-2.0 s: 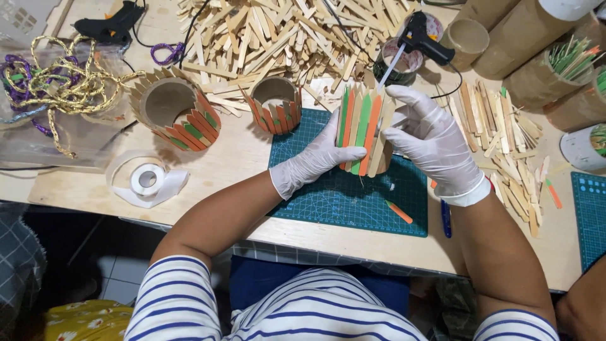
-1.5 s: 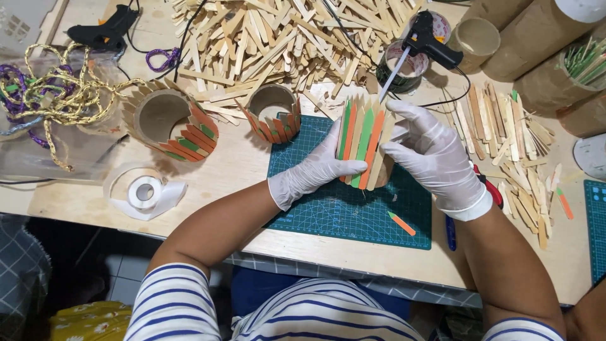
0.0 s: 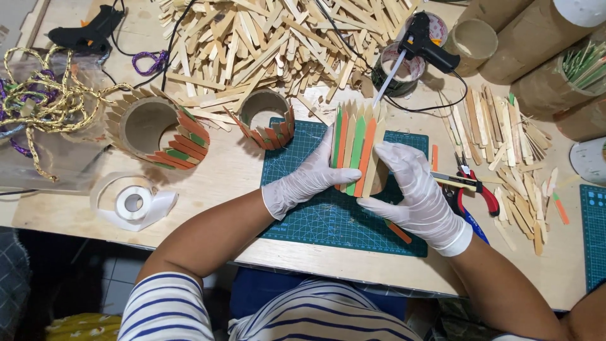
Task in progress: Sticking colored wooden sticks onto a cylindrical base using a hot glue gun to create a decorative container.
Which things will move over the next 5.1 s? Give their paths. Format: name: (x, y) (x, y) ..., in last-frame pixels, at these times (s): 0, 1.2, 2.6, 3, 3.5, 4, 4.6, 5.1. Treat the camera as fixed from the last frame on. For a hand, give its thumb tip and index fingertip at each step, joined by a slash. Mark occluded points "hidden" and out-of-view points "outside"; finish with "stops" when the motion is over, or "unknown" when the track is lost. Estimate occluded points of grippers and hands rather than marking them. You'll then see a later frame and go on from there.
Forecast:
cardboard ring partly covered with colored sticks: (360, 150) (356, 150) (353, 146) (350, 143) (347, 137) (345, 131) stops
black hot glue gun with long glue stick: (424, 43) (424, 43) (424, 43) (424, 43) (422, 41) (462, 112) (443, 174) (425, 172)
left hand: (359, 175)/(347, 115) (357, 175)/(344, 114) (358, 177)/(334, 112) (358, 174)/(332, 109) (354, 176)/(324, 104) (352, 167)/(322, 100) (349, 161)/(329, 106) (347, 160)/(329, 106)
right hand: (355, 201)/(375, 144) (356, 198)/(372, 144) (352, 194)/(366, 150) (369, 182)/(377, 129) (449, 80)/(440, 29) (453, 144)/(451, 141) (428, 197)/(425, 170) (418, 195)/(407, 166)

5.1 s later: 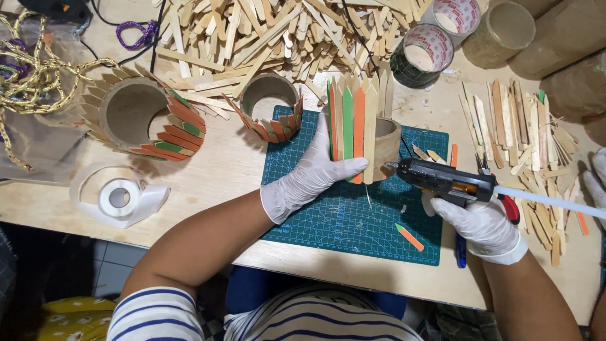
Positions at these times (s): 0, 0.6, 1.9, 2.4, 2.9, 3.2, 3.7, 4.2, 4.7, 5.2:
cardboard ring partly covered with colored sticks: (363, 131) (361, 129) (362, 132) (359, 129) (358, 128) (358, 127) (358, 126) (351, 117) (347, 117) (355, 134)
black hot glue gun with long glue stick: (447, 181) (438, 180) (412, 196) (411, 196) (422, 196) (422, 197) (422, 196) (430, 184) (459, 32) (464, 25)
left hand: (364, 166)/(346, 100) (362, 164)/(347, 99) (370, 159)/(343, 100) (363, 159)/(345, 100) (365, 164)/(336, 94) (365, 163)/(337, 93) (366, 166)/(333, 92) (364, 163)/(320, 84) (355, 160)/(329, 98) (361, 181)/(343, 110)
right hand: (436, 204)/(427, 171) (429, 203)/(423, 178) (417, 189)/(416, 164) (418, 194)/(415, 169) (421, 206)/(415, 177) (423, 203)/(415, 177) (424, 204)/(419, 184) (428, 195)/(422, 172) (462, 62)/(468, 37) (526, 53)/(534, 36)

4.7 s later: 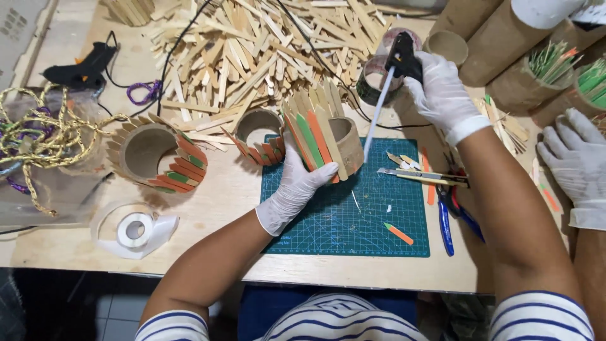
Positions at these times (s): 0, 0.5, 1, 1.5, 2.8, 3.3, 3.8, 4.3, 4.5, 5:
cardboard ring partly covered with colored sticks: (324, 134) (333, 148) (341, 152) (345, 162) (340, 157) stops
left hand: (336, 169)/(307, 122) (345, 187)/(320, 129) (347, 193)/(324, 132) (351, 200)/(329, 134) (344, 196)/(323, 135) (347, 196)/(323, 131) stops
right hand: (412, 81)/(412, 62) (460, 68)/(463, 55) (482, 130)/(478, 123) (457, 143)/(455, 136) outside outside outside outside outside outside

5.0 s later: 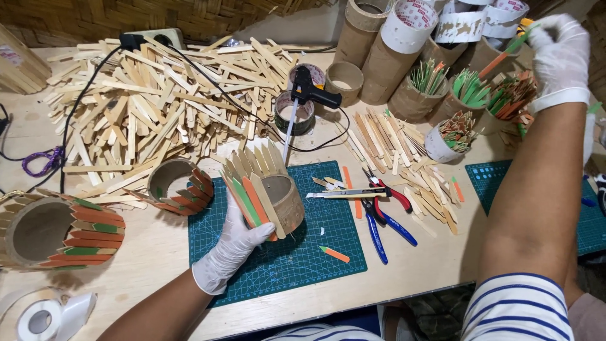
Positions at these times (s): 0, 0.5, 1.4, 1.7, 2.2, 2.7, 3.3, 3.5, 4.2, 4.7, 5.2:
cardboard ring partly covered with colored sticks: (263, 192) (265, 191) (264, 192) (264, 193) (264, 191) (264, 191) (263, 192) (262, 190) (262, 191) (260, 191) (280, 194)
green pointed wooden stick: hidden hidden hidden hidden hidden hidden hidden hidden (481, 81) (483, 71) (390, 192)
right hand: (532, 33)/(531, 29) (494, 102)/(491, 94) (497, 82)/(494, 77) (487, 77)/(491, 79) (496, 82)/(491, 75) (482, 82)/(483, 75) (481, 81)/(482, 80) (475, 85)/(480, 79) (503, 70)/(499, 60) (516, 53)/(508, 33) (348, 155)/(340, 125)

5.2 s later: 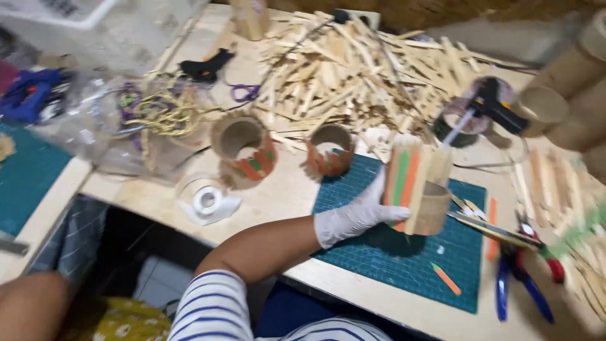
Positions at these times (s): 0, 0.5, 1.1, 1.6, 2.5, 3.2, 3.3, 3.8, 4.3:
green pointed wooden stick: (578, 237) (444, 214) (431, 208) stops
left hand: (414, 215)/(398, 154) (404, 221)/(402, 165) (407, 223)/(408, 167) (409, 224)/(410, 167) (408, 222)/(403, 161) (409, 224)/(400, 161) (409, 224)/(401, 161) (411, 224)/(400, 160) (407, 223)/(406, 165)
right hand: (533, 177)/(539, 143) (462, 181)/(476, 161) (442, 179)/(455, 163) (448, 187)/(457, 155) (417, 241)/(432, 203) (416, 242)/(432, 203) (416, 242)/(432, 203) (417, 243)/(432, 203) (414, 247)/(432, 206)

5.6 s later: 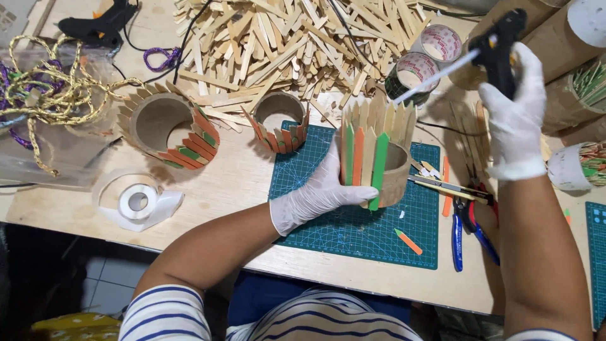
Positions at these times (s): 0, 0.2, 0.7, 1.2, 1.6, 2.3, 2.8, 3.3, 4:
cardboard ring partly covered with colored sticks: (376, 156) (374, 155) (366, 148) (365, 145) (365, 147) (367, 148) (366, 149) (364, 145) (350, 131)
black hot glue gun with long glue stick: (499, 49) (530, 66) (522, 115) (453, 188) (435, 197) (434, 196) (435, 196) (430, 196) (454, 71)
green pointed wooden stick: (379, 171) (371, 170) (366, 160) (369, 154) (369, 156) (370, 158) (370, 158) (371, 156) (358, 143)
left hand: (371, 197)/(361, 125) (366, 195)/(360, 127) (364, 185)/(351, 121) (366, 178)/(351, 119) (365, 181)/(351, 121) (366, 182)/(352, 122) (367, 183)/(353, 125) (368, 182)/(345, 118) (358, 167)/(333, 110)
right hand: (486, 92)/(506, 45) (508, 107)/(538, 61) (499, 153)/(494, 127) (431, 213)/(430, 183) (421, 222)/(421, 185) (417, 220)/(417, 187) (417, 220)/(416, 189) (410, 216)/(414, 197) (447, 97)/(458, 82)

